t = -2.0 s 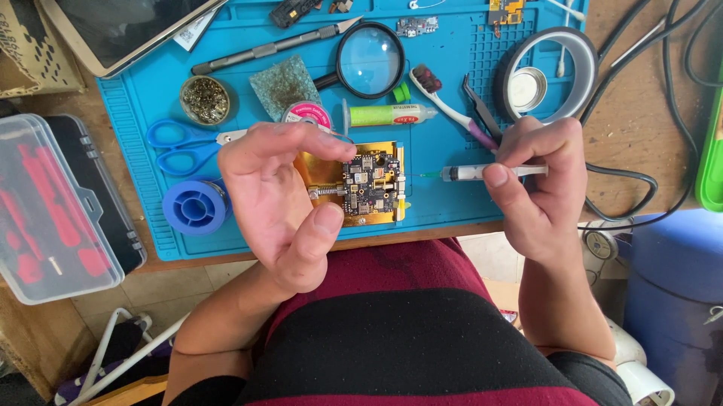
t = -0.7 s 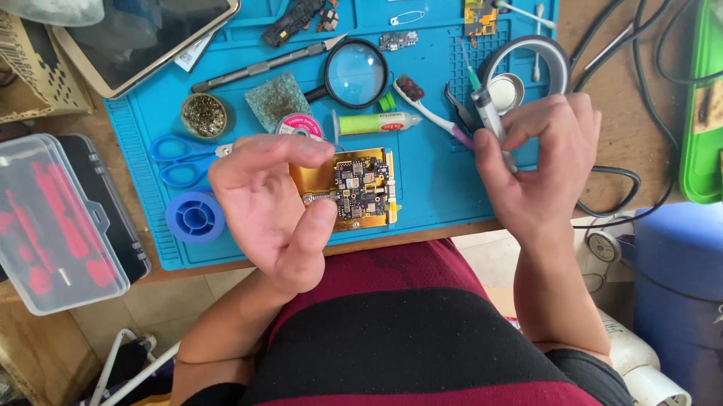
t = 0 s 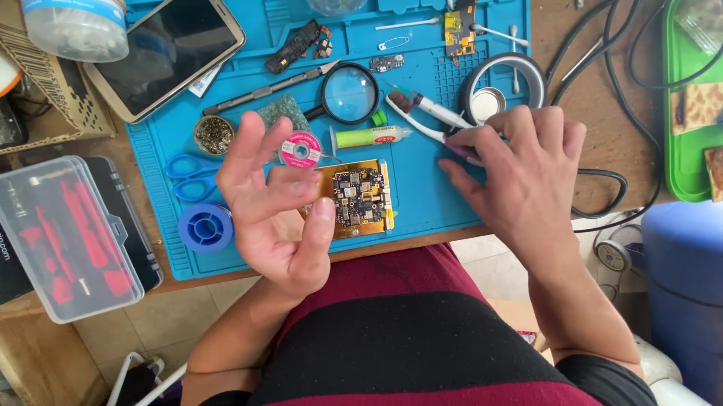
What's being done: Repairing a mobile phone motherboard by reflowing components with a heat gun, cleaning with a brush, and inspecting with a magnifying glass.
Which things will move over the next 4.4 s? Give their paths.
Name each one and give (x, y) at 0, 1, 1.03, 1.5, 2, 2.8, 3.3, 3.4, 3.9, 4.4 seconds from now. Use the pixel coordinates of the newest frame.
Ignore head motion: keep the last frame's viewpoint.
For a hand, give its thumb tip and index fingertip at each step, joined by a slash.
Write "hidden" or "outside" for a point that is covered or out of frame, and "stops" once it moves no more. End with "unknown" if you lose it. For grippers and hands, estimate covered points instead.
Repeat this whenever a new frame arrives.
purple and white toothbrush: (445, 138) (443, 187) (443, 187) (449, 186) (450, 182) (451, 183) (454, 184) (454, 183) (449, 188) (446, 187)
right hand: (439, 155)/(463, 138) (458, 188)/(451, 180) (460, 187)/(453, 179) (462, 182)/(455, 178) (465, 178)/(455, 175) (465, 179)/(458, 176) (467, 177)/(461, 176) (470, 176)/(465, 174) (464, 181)/(463, 178) (458, 181)/(458, 177)

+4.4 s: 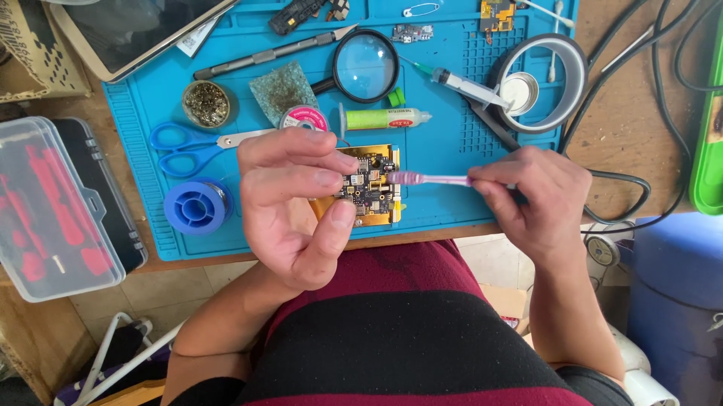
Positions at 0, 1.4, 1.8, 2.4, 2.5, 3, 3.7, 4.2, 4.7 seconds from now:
purple and white toothbrush: (461, 180) (492, 164) (471, 180) (469, 170) (470, 172) (473, 167) (461, 174) (479, 168) (504, 147)
left hand: (343, 201)/(327, 184) (334, 197)/(305, 178) (311, 178)/(286, 189) (341, 200)/(348, 248) (328, 196)/(347, 249) (341, 203)/(342, 232) (340, 187)/(358, 215) (344, 197)/(355, 208) (333, 193)/(330, 193)
right hand: (480, 180)/(479, 174) (496, 171)/(510, 163) (470, 190)/(491, 178) (469, 182)/(486, 171) (474, 177)/(492, 168) (474, 175)/(490, 167) (467, 177)/(483, 167) (477, 178)/(494, 171) (508, 154)/(527, 157)

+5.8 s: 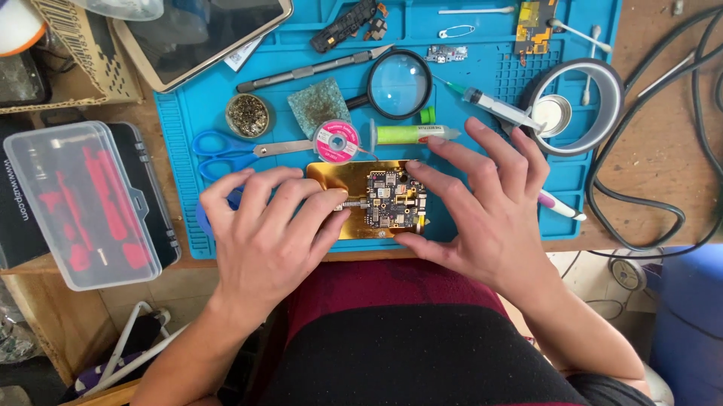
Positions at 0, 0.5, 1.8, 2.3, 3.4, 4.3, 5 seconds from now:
left hand: (348, 196)/(338, 197) (361, 195)/(353, 198) (355, 189)/(344, 203) (336, 194)/(336, 202) (337, 206)/(310, 201) (358, 192)/(351, 199) (348, 194)/(347, 203)
right hand: (393, 240)/(414, 164) (379, 232)/(399, 161) (385, 234)/(398, 164) (384, 235)/(399, 164) (381, 234)/(398, 167) (384, 238)/(402, 163) (379, 240)/(396, 168)

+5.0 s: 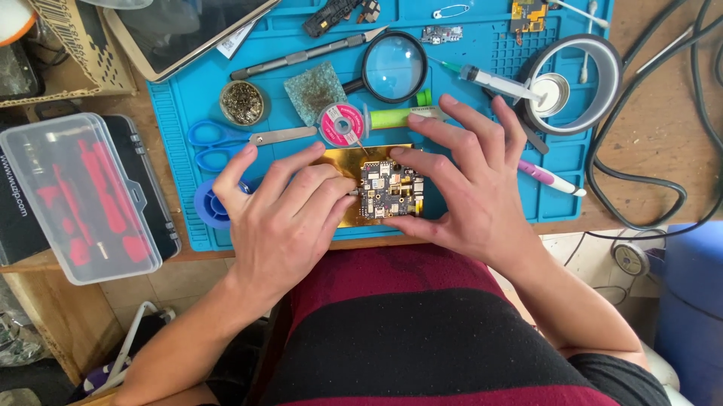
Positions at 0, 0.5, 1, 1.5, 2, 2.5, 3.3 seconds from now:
phone motherboard: (390, 189) (383, 219) (420, 294) (442, 306) (434, 300) (435, 307) (428, 309)
left hand: (349, 179)/(348, 188) (339, 186)/(360, 181) (391, 345)/(378, 269) (433, 335)/(368, 331) (435, 330)/(360, 331) (444, 343)/(368, 343) (445, 335)/(386, 367)
right hand: (381, 223)/(395, 150) (377, 251)/(395, 170) (449, 314)/(415, 231) (503, 310)/(515, 276) (474, 331)/(481, 261) (469, 346)/(477, 265) (446, 329)/(457, 253)

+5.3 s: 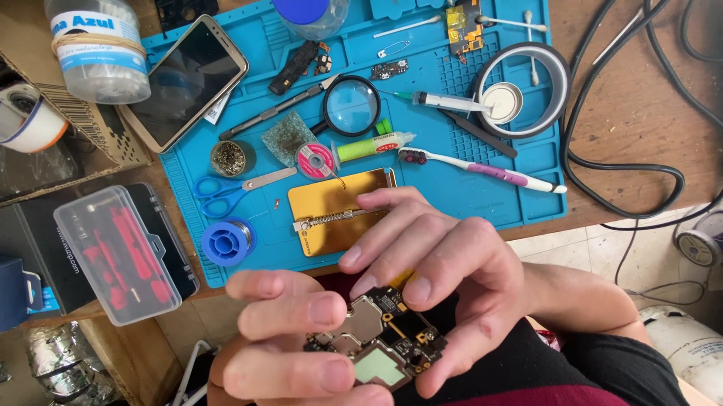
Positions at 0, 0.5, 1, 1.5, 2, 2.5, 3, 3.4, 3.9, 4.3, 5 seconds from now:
purple and white toothbrush: (482, 169) (482, 169) (482, 169) (482, 169) (482, 169) (482, 169) (477, 172) (484, 176) (496, 245) (469, 202) (467, 167)
phone motherboard: (373, 342) (363, 337) (358, 334) (357, 328) (358, 316) (358, 277) (356, 266) (343, 280) (336, 282) (267, 276) (311, 270)
left hand: (360, 391)/outside (368, 373)/(349, 384) (334, 383)/(345, 386) (326, 377)/(347, 390) (320, 371)/(346, 375) (365, 342)/(350, 217) (374, 326)/(349, 222) (370, 341)/(334, 234) (367, 340)/(325, 237) (304, 331)/(254, 232) (346, 318)/(292, 232)
right hand: (429, 394)/(426, 296) (416, 400)/(432, 315) (402, 391)/(453, 279) (400, 381)/(443, 271) (396, 374)/(435, 258) (384, 329)/(437, 248) (458, 185)/(480, 151) (474, 170)/(496, 167) (490, 256)/(509, 238) (459, 203)/(483, 206) (457, 196)/(475, 179)

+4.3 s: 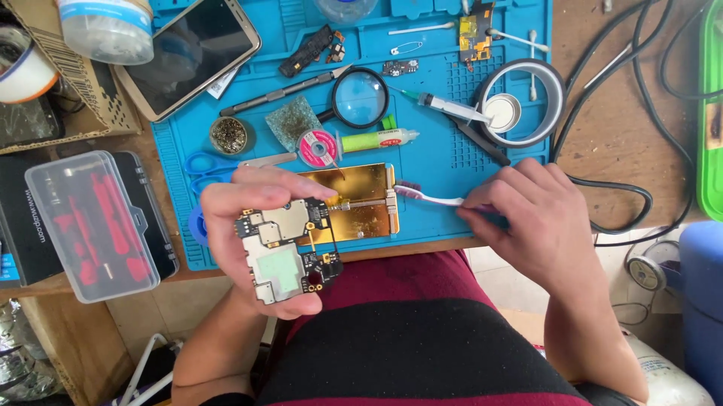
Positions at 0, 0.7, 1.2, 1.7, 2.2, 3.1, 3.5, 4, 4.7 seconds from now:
clear syringe with green needle hub: (454, 108) (454, 108) (454, 108) (454, 108) (454, 108) (546, 253) (533, 266) (518, 275) (513, 268)
purple and white toothbrush: (469, 204) (472, 170) (474, 177) stops
phone motherboard: (288, 249) (326, 251) (162, 259) (137, 281) (288, 241) (316, 293) (320, 294) stops
left hand: (321, 307)/(278, 205) (356, 301)/(311, 211) (212, 308)/(124, 214) (189, 326)/(102, 239) (319, 291)/(268, 204) (346, 354)/(305, 247) (347, 353)/(311, 248) stops
right hand: (459, 204)/(482, 208) (460, 196)/(478, 182) (356, 220)/(370, 201) (284, 279)/(288, 257) (432, 134)/(456, 103) (566, 267)/(586, 241) (566, 278)/(575, 255) (549, 284)/(571, 258) (539, 278)/(562, 250)

